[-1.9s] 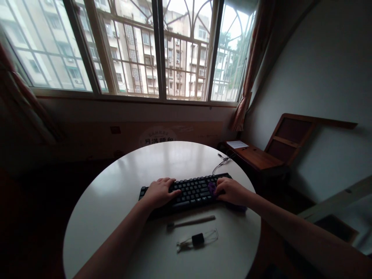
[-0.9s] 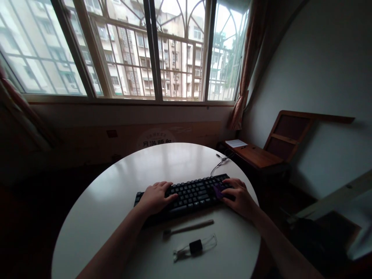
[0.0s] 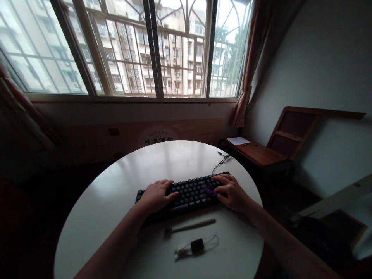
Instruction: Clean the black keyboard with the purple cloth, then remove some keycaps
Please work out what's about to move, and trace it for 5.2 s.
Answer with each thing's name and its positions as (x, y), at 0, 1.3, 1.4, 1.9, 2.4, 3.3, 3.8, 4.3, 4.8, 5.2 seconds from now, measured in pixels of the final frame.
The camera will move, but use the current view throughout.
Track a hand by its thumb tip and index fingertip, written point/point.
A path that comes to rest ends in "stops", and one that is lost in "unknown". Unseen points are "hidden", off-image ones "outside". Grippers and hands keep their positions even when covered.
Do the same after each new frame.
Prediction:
purple cloth: (212, 193) (211, 195) (211, 195) (220, 196) (242, 189) (200, 181) (200, 185) (203, 184) (204, 179) (221, 173)
left hand: (178, 193)/(175, 184) (178, 193)/(174, 183) (178, 193)/(175, 183) (178, 194)/(175, 184) (178, 193)/(175, 183) (178, 194)/(174, 183) (145, 179)/(145, 180) (142, 182)/(139, 188) (143, 181)/(138, 190) (146, 180)/(140, 189)
right hand: (217, 194)/(214, 194) (217, 201)/(213, 197) (217, 202)/(213, 197) (225, 197)/(223, 195) (233, 171)/(231, 169) (207, 185)/(199, 181) (208, 186)/(198, 185) (206, 185)/(203, 185) (209, 179)/(207, 178) (221, 167)/(221, 166)

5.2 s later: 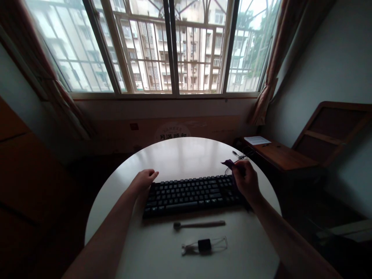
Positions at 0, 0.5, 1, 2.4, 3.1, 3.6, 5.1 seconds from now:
purple cloth: (234, 174) (238, 176) (257, 177) (259, 200) (259, 181) (259, 192) (255, 186)
left hand: (159, 173)/(154, 180) (159, 173)/(153, 180) (179, 178)/(180, 177) (193, 190)/(194, 177) stops
right hand: (234, 168)/(235, 167) (238, 166)/(238, 164) (269, 158)/(268, 154) (251, 196)/(249, 172) (251, 170)/(250, 170) (254, 186)/(249, 186) (258, 189)/(252, 185)

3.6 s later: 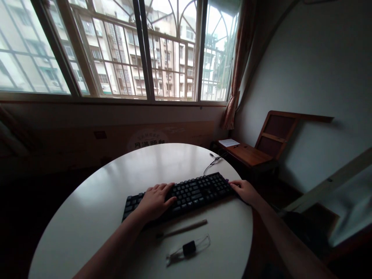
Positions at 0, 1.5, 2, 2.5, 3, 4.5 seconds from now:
purple cloth: (234, 188) (230, 183) (229, 182) (240, 189) (198, 176) (208, 187)
left hand: (175, 198)/(175, 184) (175, 197)/(174, 184) (176, 197)/(174, 184) (176, 197)/(175, 184) (171, 194)/(171, 183) (151, 187)/(151, 185)
right hand: (230, 184)/(226, 185) (233, 186)/(228, 183) (234, 186)/(229, 183) (230, 178)/(225, 174) (199, 176)/(194, 175) (204, 178)/(199, 177)

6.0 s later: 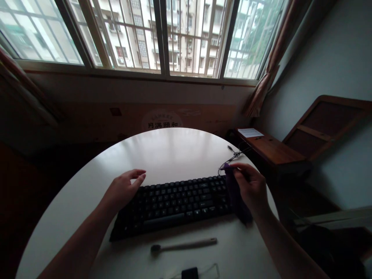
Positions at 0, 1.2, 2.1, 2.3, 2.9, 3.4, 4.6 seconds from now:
purple cloth: (236, 195) (246, 191) (246, 189) (246, 190) (216, 187) (234, 193) (163, 153)
left hand: (146, 176)/(146, 174) (161, 187)/(163, 181) (164, 185)/(165, 174) (164, 186)/(165, 175) (162, 187)/(164, 178) (160, 185)/(162, 177) (158, 140)/(161, 142)
right hand: (234, 170)/(230, 167) (253, 164)/(247, 161) (253, 167)/(248, 166) (252, 166)/(248, 163) (215, 187)/(212, 185) (231, 171)/(228, 171) (177, 123)/(172, 119)

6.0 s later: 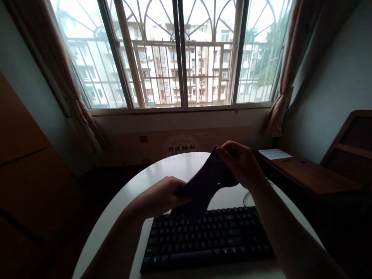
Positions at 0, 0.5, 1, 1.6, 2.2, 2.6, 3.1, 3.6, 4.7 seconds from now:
purple cloth: (203, 186) (199, 184) (187, 208) (185, 203) (203, 219) (206, 219) (203, 219) (202, 219) (178, 208)
left hand: (192, 203)/(189, 208) (176, 179)/(174, 190) (190, 186)/(185, 189) (167, 197)/(166, 202) (170, 205)/(169, 211) (170, 205)/(169, 209) (175, 204)/(168, 213) (174, 200)/(167, 213) (174, 198)/(167, 205)
right hand: (217, 150)/(220, 158) (213, 166)/(214, 167) (187, 196)/(192, 183) (178, 198)/(179, 198) (164, 241)/(158, 243) (166, 221)/(161, 219) (163, 240)/(158, 242) (161, 230)/(154, 231) (172, 201)/(178, 200)

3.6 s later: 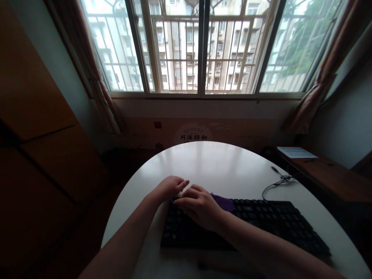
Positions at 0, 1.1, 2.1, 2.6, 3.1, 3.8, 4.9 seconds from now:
purple cloth: (221, 203) (196, 189) (194, 192) (211, 204) (210, 204) (204, 186) outside
left hand: (189, 182)/(182, 193) (193, 179)/(185, 185) (186, 173)/(179, 177) (183, 183)/(175, 188) (185, 189)/(177, 195) (185, 192)/(177, 194) (178, 202)/(184, 196)
right hand: (180, 206)/(173, 206) (191, 182)/(196, 182) (194, 184)/(188, 182) (187, 224)/(170, 222) (179, 233)/(168, 224) (209, 174)/(202, 164) outside

